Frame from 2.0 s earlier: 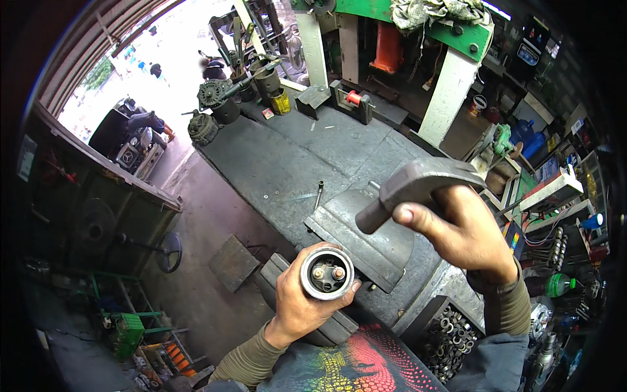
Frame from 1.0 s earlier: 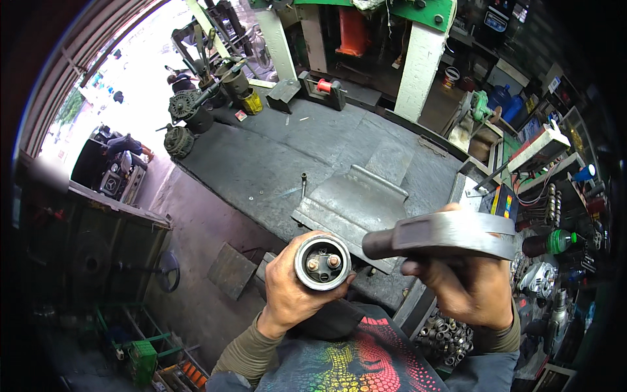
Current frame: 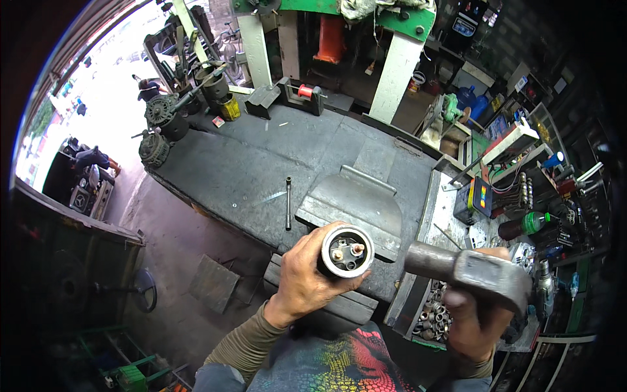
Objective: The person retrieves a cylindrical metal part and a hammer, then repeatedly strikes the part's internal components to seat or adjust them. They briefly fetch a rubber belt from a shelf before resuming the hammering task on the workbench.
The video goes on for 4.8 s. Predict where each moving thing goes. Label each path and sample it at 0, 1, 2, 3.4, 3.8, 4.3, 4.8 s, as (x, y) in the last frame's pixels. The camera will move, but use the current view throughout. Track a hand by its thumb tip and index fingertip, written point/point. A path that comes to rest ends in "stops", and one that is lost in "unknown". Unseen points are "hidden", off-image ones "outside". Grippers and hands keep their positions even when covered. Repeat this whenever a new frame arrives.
claw hammer with blue handle: (475, 273) (403, 312) (377, 332) (388, 261) (391, 226) (412, 205) (422, 197)
grooved metal pulley ring: (347, 252) (355, 241) (364, 249) (369, 259) (371, 258) (371, 260) (392, 257)
left hand: (365, 275)/(344, 226) (360, 274)/(349, 218) (348, 276)/(361, 220) (353, 283)/(371, 229) (350, 281)/(371, 233) (355, 282)/(369, 238) (366, 281)/(384, 241)
right hand: (421, 296)/(439, 268) (375, 309)/(394, 294) (344, 311)/(358, 309) (322, 254)/(361, 236) (326, 235)/(356, 220) (350, 223)/(382, 219) (394, 208)/(406, 209)

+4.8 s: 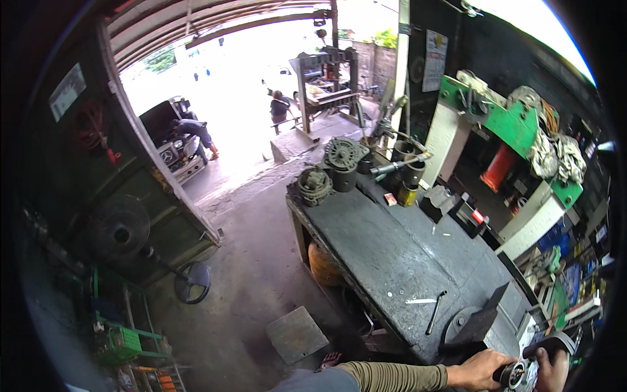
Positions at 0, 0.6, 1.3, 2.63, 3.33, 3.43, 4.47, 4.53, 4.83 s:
claw hammer with blue handle: (552, 346) (566, 342) (565, 337) (563, 339) (560, 354) (556, 357) outside outside outside
grooved metal pulley ring: (515, 375) (505, 368) (496, 372) (489, 379) (489, 380) (496, 377) (528, 354) (528, 355) (517, 341)
left hand: (496, 389)/(513, 365) (502, 384)/(511, 353) (495, 386)/(506, 358) (491, 389)/(501, 363) (492, 391)/(500, 365) (500, 389)/(508, 362) (533, 367)/(528, 338) (533, 365)/(529, 337) (519, 355)/(517, 328)
right hand: (540, 350)/(539, 350) (556, 344)/(553, 336) (540, 349)/(543, 335) (537, 360)/(540, 348) (535, 375)/(540, 358) (529, 377)/(535, 361) outside outside outside

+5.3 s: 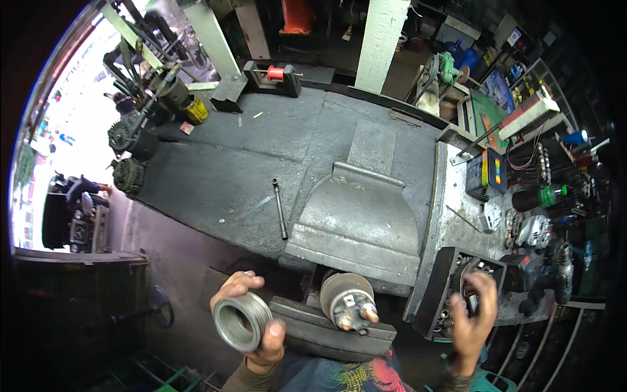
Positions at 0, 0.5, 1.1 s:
grooved metal pulley ring: (242, 322) (250, 320) (255, 316)
left hand: (280, 325)/(238, 284) (300, 332)/(256, 285) (301, 324)/(262, 280)
right hand: (447, 303)/(465, 280) (327, 336)/(372, 294) (333, 335)/(372, 292)

